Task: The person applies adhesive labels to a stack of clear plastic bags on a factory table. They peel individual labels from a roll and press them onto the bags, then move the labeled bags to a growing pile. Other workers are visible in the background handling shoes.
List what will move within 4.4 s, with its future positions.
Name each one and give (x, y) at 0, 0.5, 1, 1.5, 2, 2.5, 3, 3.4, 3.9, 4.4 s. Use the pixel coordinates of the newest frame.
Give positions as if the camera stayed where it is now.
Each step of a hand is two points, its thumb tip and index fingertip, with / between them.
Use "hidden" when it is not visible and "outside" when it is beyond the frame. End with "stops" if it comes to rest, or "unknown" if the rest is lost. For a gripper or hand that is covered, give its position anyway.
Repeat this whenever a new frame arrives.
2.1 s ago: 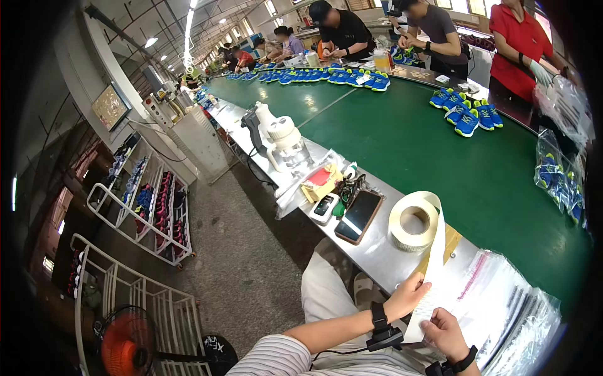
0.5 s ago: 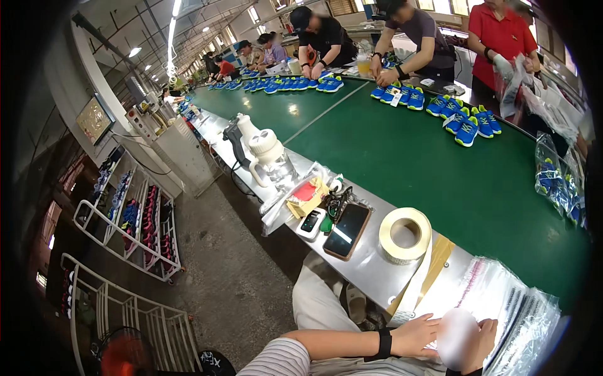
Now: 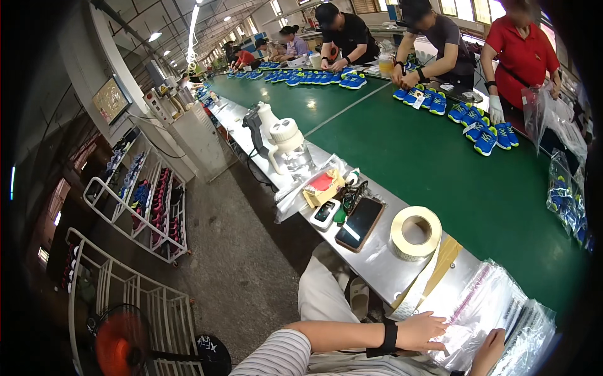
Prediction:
roll of adhesive labels: (416, 233) (416, 233) (416, 233) (413, 232) (415, 232) (408, 225) stops
clear plastic bag: (481, 315) (485, 317) (478, 320) (525, 353) stops
small square label: hidden (482, 327) (504, 344) (522, 358) hidden hidden hidden hidden hidden hidden
small square label: hidden hidden hidden hidden hidden hidden (430, 325) (450, 328) (464, 328) (474, 328)
left hand: (442, 349)/(439, 333) (487, 318)/(489, 326) (481, 303)/(481, 315) (401, 297)/(405, 279) (422, 291)/(427, 289) (401, 279)/(400, 271) (432, 323)/(430, 320) (438, 336)/(447, 321) (429, 350)/(441, 326) (482, 320)/(486, 321)
right hand: (489, 332)/(490, 333) (500, 336)/(496, 338) (450, 359)/(482, 333) unknown

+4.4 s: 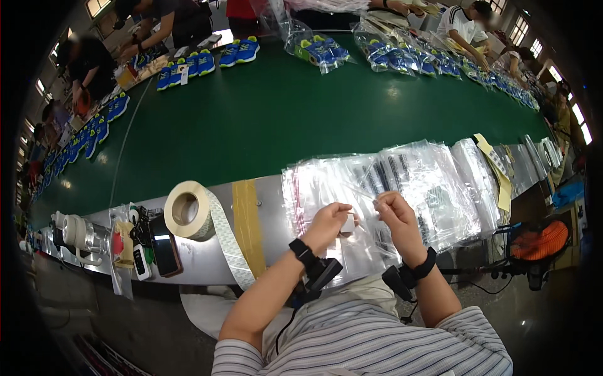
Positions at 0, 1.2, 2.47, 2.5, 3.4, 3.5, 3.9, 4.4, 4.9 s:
clear plastic bag: (353, 216) (429, 197) stops
clear plastic bag: hidden (343, 208) (343, 208) (343, 208) (343, 208) (340, 206) (343, 210) (339, 216) (340, 221)
small square label: hidden hidden hidden hidden (260, 289) (288, 286) hidden hidden hidden
left hand: (346, 211)/(353, 207) (251, 270)/(223, 247) (273, 260)/(274, 262) (264, 259)/(268, 263) (249, 281)/(245, 262) (285, 282)/(275, 258) (325, 281)/(314, 249) (325, 198)/(350, 209) (301, 211)/(326, 218)
right hand: (377, 208)/(374, 209) (389, 219)/(388, 212) (281, 267)/(278, 261) (280, 266)/(279, 260) (284, 249)/(289, 243) (302, 242)/(311, 232) (336, 225)/(343, 221) (353, 219)/(349, 220) (339, 262)/(339, 239)

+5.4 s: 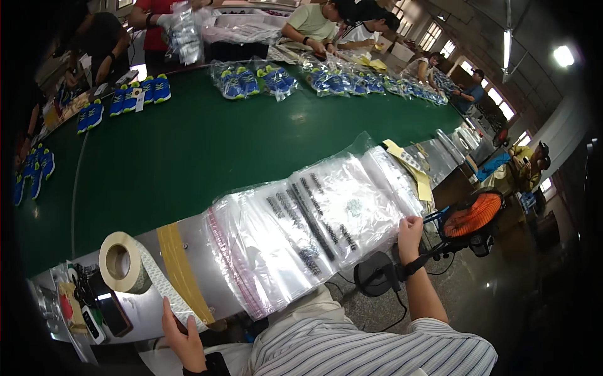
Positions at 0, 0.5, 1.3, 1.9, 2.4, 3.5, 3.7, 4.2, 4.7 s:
clear plastic bag: (264, 249) (264, 249) (264, 249) (264, 249) (267, 234) (263, 240) (265, 240) (270, 245) (338, 203)
small square label: hidden hidden hidden hidden hidden (269, 259) (258, 243) (307, 222) (347, 204)
left hand: (187, 322)/(166, 301) (196, 306)/(185, 287) (201, 297)/(184, 290) (209, 301)/(212, 300) (243, 301)/(237, 285) (252, 253)/(269, 247) (251, 237)/(265, 238) (233, 246)/(258, 248) (228, 273)/(224, 259)
right hand: (400, 218)/(407, 213) (269, 263)/(265, 250) (225, 290)/(228, 287) (217, 304)/(218, 296) (256, 266)/(266, 257) (266, 256)/(264, 252) (280, 240)/(280, 244) (278, 286)/(271, 258) (376, 211)/(373, 213)

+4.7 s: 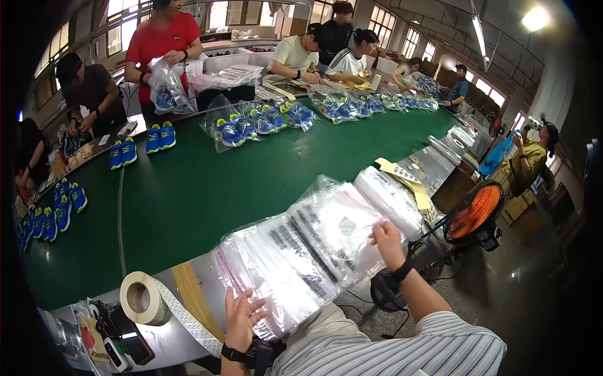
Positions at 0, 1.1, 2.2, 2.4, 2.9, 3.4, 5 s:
clear plastic bag: (269, 274) (269, 274) (262, 279) (274, 273) (275, 270) (285, 270) (340, 233)
small square label: hidden (222, 320) (258, 264) (271, 268) (269, 272) hidden hidden
left hand: (241, 302)/(236, 291) (225, 325)/(221, 322) (247, 263)/(269, 273) (263, 262)/(277, 264) (248, 259)/(275, 265) (236, 301)/(239, 289) (167, 335)/(162, 327)
right hand: (374, 229)/(372, 231) (230, 326)/(231, 324) (277, 272)/(278, 274) (286, 263)/(285, 266) (284, 309)/(276, 282) (277, 297)/(271, 289) (281, 320)/(285, 322)

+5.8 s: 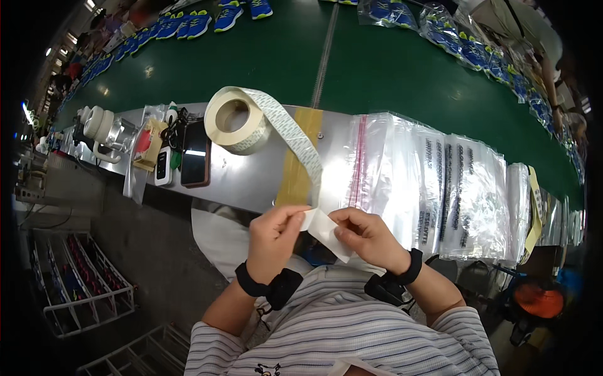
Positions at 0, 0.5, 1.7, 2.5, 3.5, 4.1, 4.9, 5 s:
roll of adhesive labels: (237, 120) (237, 121) (237, 121) (237, 121) (240, 120) (253, 122) stops
clear plastic bag: (396, 179) (397, 172) (409, 187) (469, 196) (476, 202) stops
small square label: (308, 220) hidden hidden (471, 206) hidden hidden hidden hidden
left hand: (299, 213)/(303, 208) (358, 220)/(363, 210) (405, 185)/(411, 187) (342, 188)/(346, 175) (274, 218)/(270, 212) (306, 204)/(291, 186) (299, 198)/(302, 201) (288, 193)/(292, 196)
right hand: (338, 236)/(329, 227) (384, 189)/(396, 189) (439, 191)/(427, 195) (491, 222)/(486, 221) (345, 236)/(343, 232) (325, 219)/(324, 215) (309, 215)/(315, 210) (314, 221)/(319, 214)

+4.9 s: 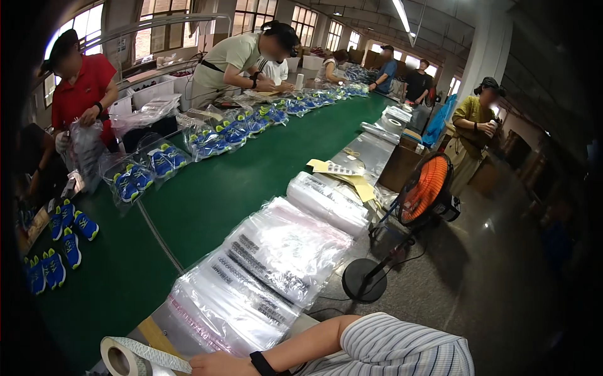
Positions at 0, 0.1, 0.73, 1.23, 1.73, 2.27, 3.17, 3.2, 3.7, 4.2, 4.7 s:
roll of adhesive labels: (125, 360) (124, 361) (120, 362) (120, 362) (120, 362) (120, 362) (118, 368) (119, 368) (117, 370) (120, 367) (121, 364)
clear plastic bag: (231, 303) (231, 303) (226, 306) (234, 314) (228, 317) (284, 242) (286, 250) stops
clear plastic bag: hidden hidden hidden hidden hidden (214, 320) (214, 320) (214, 320) (214, 320) (214, 320) (217, 304)
small square label: hidden hidden hidden (223, 325) (256, 285) (291, 243) hidden hidden hidden hidden hidden
left hand: outside outside (253, 375)/(232, 357) (209, 317)/(224, 312) (190, 334)/(213, 329) (203, 355)/(194, 347) outside outside outside outside (255, 369)/(227, 352)
right hand: outside outside (232, 324)/(236, 320) (236, 313)/(238, 314) (256, 354)/(231, 333) (332, 237)/(332, 239) outside outside (265, 361)/(266, 359) outside (223, 339)/(226, 321)

